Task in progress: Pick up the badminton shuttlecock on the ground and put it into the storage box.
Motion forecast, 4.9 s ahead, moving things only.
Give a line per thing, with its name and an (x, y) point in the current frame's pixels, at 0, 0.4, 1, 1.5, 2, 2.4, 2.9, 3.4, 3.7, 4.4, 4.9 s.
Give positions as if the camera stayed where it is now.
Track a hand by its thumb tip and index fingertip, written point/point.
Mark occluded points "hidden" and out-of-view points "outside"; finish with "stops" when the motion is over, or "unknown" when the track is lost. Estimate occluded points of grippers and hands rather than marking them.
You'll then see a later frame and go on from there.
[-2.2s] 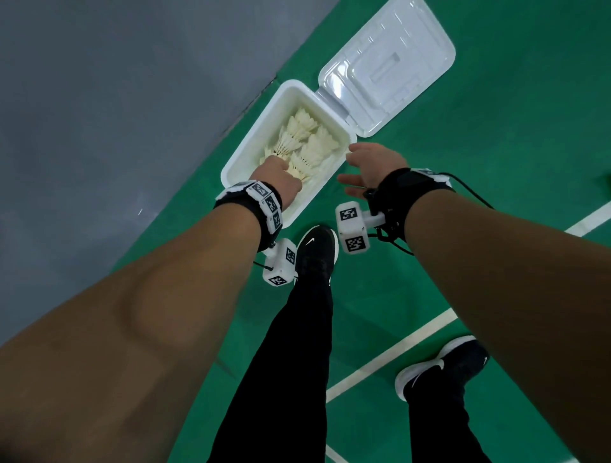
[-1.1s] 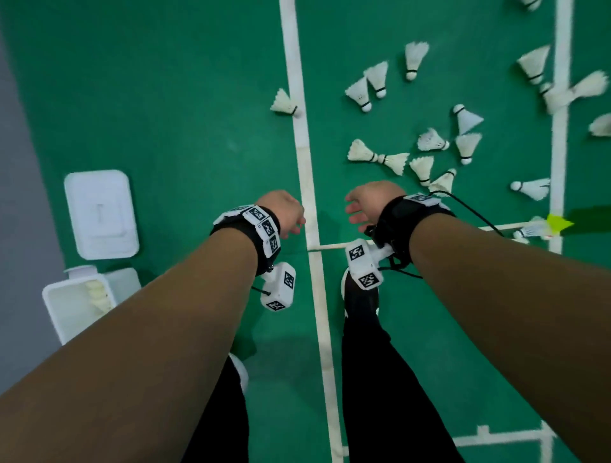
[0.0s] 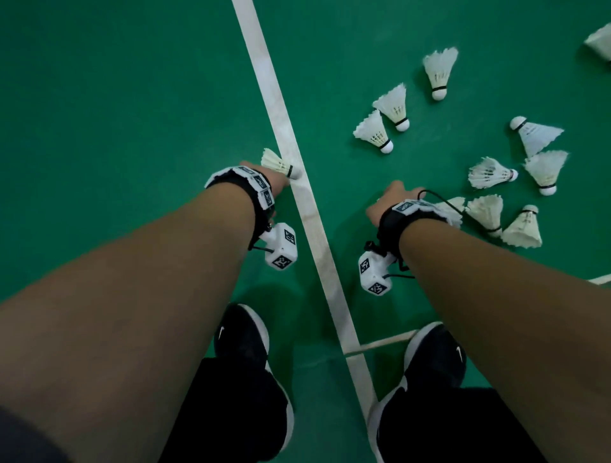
white feather shuttlecock: (278, 164) (299, 158) (332, 147) (325, 147) (317, 109) (348, 109) (351, 123) (329, 100) (354, 92) (422, 118) (419, 123)
cream feather shuttlecock: (355, 161) (337, 139) (350, 122) (334, 119) (308, 83) (340, 88) (346, 95) (316, 73) (340, 71) (427, 85) (438, 91)
white feather shuttlecock: (373, 132) (371, 127) (368, 120) (365, 114) (353, 128) (355, 123) (355, 137) (335, 114) (361, 107) hidden hidden
white feather shuttlecock: (393, 107) (393, 107) (393, 107) (393, 107) (393, 107) (393, 107) (393, 107) (369, 125) (367, 119) (420, 144) hidden
left hand: (301, 182)/(273, 189) (328, 136)/(310, 118) (347, 148)/(340, 103) (337, 142)/(320, 106) (313, 104)/(281, 81) (363, 106)/(320, 87) (362, 122)/(329, 90) (336, 98)/(299, 71) (364, 93)/(323, 68) (441, 122)/(411, 75) (427, 132)/(429, 69)
right hand: (376, 206)/(391, 191) (347, 133)/(350, 134) (363, 121)/(363, 125) (378, 131)/(380, 120) (373, 145)/(373, 149) (357, 137)/(363, 124) (400, 121)/(426, 113) (390, 132)/(386, 123) (368, 135)/(377, 125) (412, 155)/(420, 148) (462, 155)/(474, 142)

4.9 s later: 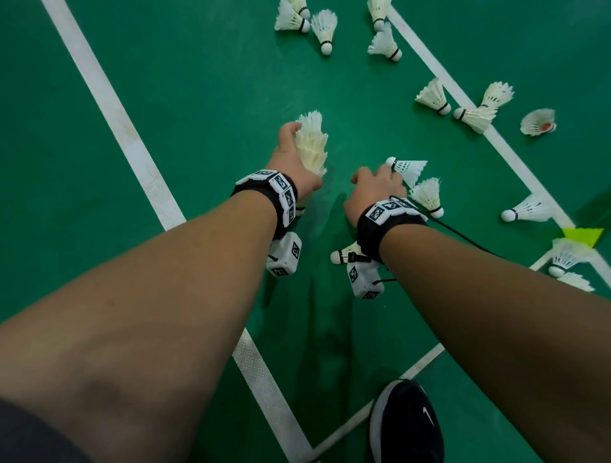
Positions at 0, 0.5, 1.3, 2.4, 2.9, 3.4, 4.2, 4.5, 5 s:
cream feather shuttlecock: (311, 145) (329, 153) (356, 172) (305, 166) (300, 175) (289, 175) (275, 206) (298, 302) outside
ragged white feather shuttlecock: hidden hidden hidden (315, 133) (309, 160) (297, 156) (284, 192) (309, 271) (186, 295)
white feather shuttlecock: (428, 196) (462, 193) (474, 199) stops
left hand: (313, 182)/(297, 128) (324, 186)/(315, 125) (331, 199)/(356, 143) (295, 195)/(293, 130) (293, 206)/(293, 134) (293, 205)/(280, 145) (285, 225)/(268, 207) (307, 334)/(288, 298) outside
right hand: (354, 198)/(361, 184) (398, 220)/(409, 201) (386, 212)/(397, 206) (318, 150)/(317, 144) (301, 149)/(306, 165) (292, 127)/(289, 159) (280, 189)/(272, 210) (306, 286)/(292, 309) outside

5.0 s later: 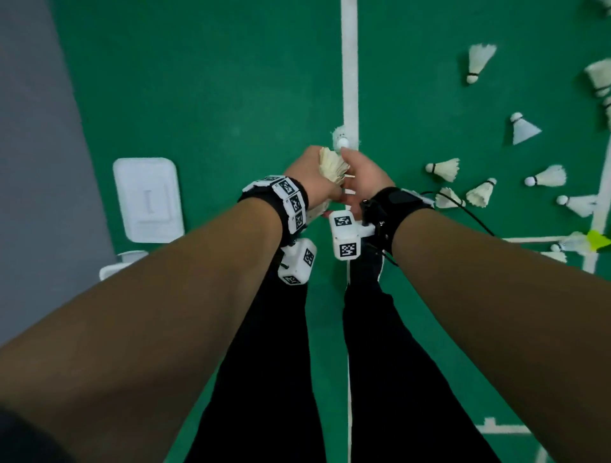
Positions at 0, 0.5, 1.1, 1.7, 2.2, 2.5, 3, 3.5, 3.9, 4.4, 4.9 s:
cream feather shuttlecock: (332, 165) (209, 227) (135, 329) hidden hidden hidden hidden hidden hidden hidden hidden
ragged white feather shuttlecock: (341, 139) (289, 151) (289, 151) (289, 151) (289, 151) (289, 151) (289, 151) (291, 146) (360, 160) (439, 171) (444, 122)
left hand: (340, 195)/(329, 159) (226, 244)/(204, 216) (147, 334)/(132, 321) (110, 327)/(107, 318) (183, 259)/(185, 261) (255, 188)/(260, 191) (298, 182)/(300, 169) (285, 174)/(282, 144) (372, 172)/(356, 173) (458, 183)/(447, 173) (450, 135)/(452, 105)
right hand: (336, 152)/(323, 171) (210, 221)/(210, 239) (128, 326)/(145, 333) (126, 303)/(145, 308) (196, 228)/(204, 244) (297, 159)/(293, 177) (348, 170)/(343, 181) (343, 172)/(338, 179) (370, 191)/(369, 166) (446, 196)/(449, 186) (454, 148)/(461, 156)

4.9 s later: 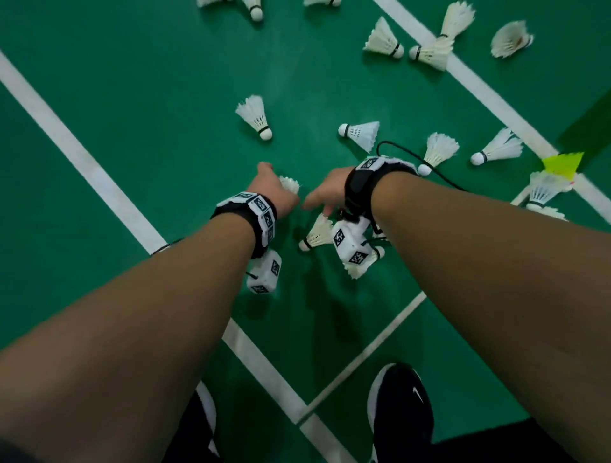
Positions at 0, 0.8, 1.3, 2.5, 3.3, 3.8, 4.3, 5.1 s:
ragged white feather shuttlecock: (287, 186) (305, 178) hidden hidden hidden hidden hidden hidden
cream feather shuttlecock: (318, 233) (323, 176) (332, 177) (326, 187) (319, 191) (314, 190) (314, 179) (315, 159)
cream feather shuttlecock: (387, 224) (387, 224) (387, 224) (361, 194) (329, 194) (323, 193) (320, 178) (311, 141)
cream feather shuttlecock: (363, 263) (363, 263) (363, 263) (363, 263) (363, 263) (363, 263) (337, 169) (310, 124)
left hand: (293, 197)/(271, 170) (299, 198)/(294, 172) (328, 203)/(332, 154) (319, 206)/(329, 168) (307, 208)/(319, 175) (302, 190)/(314, 167) (308, 203)/(311, 163) (317, 178)/(310, 152)
right hand: (305, 209)/(323, 210) (329, 156)/(330, 150) (332, 161)/(342, 151) (351, 189)/(368, 176) (334, 204)/(354, 209) (357, 234)/(365, 228) (355, 166)/(358, 163) (303, 154)/(315, 144)

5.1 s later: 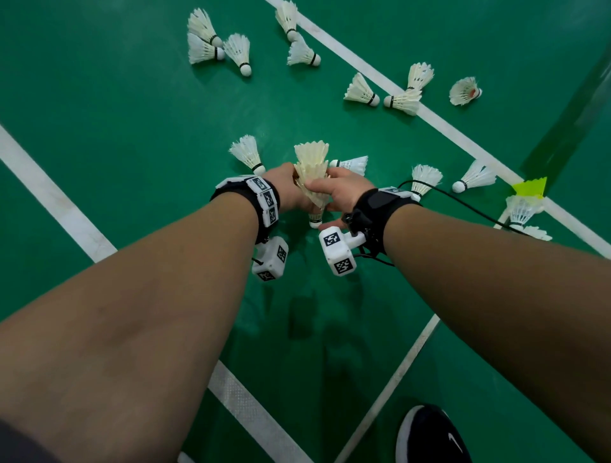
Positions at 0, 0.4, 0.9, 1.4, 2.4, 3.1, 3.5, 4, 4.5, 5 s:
cream feather shuttlecock: (315, 191) (294, 187) (292, 195) (302, 194) hidden hidden hidden hidden hidden hidden
cream feather shuttlecock: (312, 173) (293, 168) (290, 176) (296, 174) (306, 169) (296, 174) (299, 201) hidden hidden hidden
cream feather shuttlecock: (311, 157) (289, 150) (283, 158) (290, 156) (307, 150) (298, 155) (302, 180) hidden hidden hidden
white feather shuttlecock: (247, 154) (247, 154) (258, 164) (265, 125) (296, 130) (285, 138) (287, 157) (282, 367) outside hidden
white plastic shuttlecock: (351, 165) (351, 165) (351, 165) (351, 165) (351, 165) (351, 165) (330, 191) (364, 351) outside outside
left hand: (318, 209)/(307, 186) (249, 163)/(229, 144) (260, 170)/(247, 161) (262, 124)/(256, 133) (322, 123)/(298, 156) (309, 126)/(285, 154) (308, 147)/(272, 169) (319, 380)/(257, 363) outside unknown
right hand: (305, 185)/(313, 178) (287, 182)/(300, 175) (285, 187)/(297, 185) (292, 184)/(304, 179) (299, 181)/(315, 162) (339, 180)/(336, 171) (338, 192)/(326, 189) (375, 352)/(375, 318) outside/(123, 448) unknown

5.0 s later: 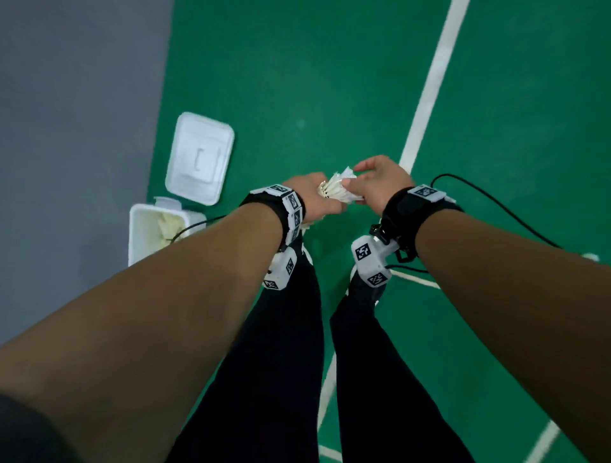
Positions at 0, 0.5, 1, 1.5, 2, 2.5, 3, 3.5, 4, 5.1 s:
white feather shuttlecock: (328, 189) (206, 261) hidden hidden hidden hidden hidden hidden hidden hidden
white plastic shuttlecock: (343, 185) (212, 254) (144, 263) (149, 242) hidden hidden hidden hidden hidden hidden
left hand: (346, 206)/(328, 196) (224, 268)/(215, 271) (156, 267)/(152, 272) (145, 268)/(147, 272) (190, 218)/(193, 232) (455, 146)/(441, 159) outside/(607, 93) outside outside outside
right hand: (338, 181)/(354, 171) (210, 250)/(220, 249) (135, 261)/(148, 260) (158, 245)/(164, 238) (204, 189)/(210, 188) (498, 141)/(493, 138) outside outside outside outside

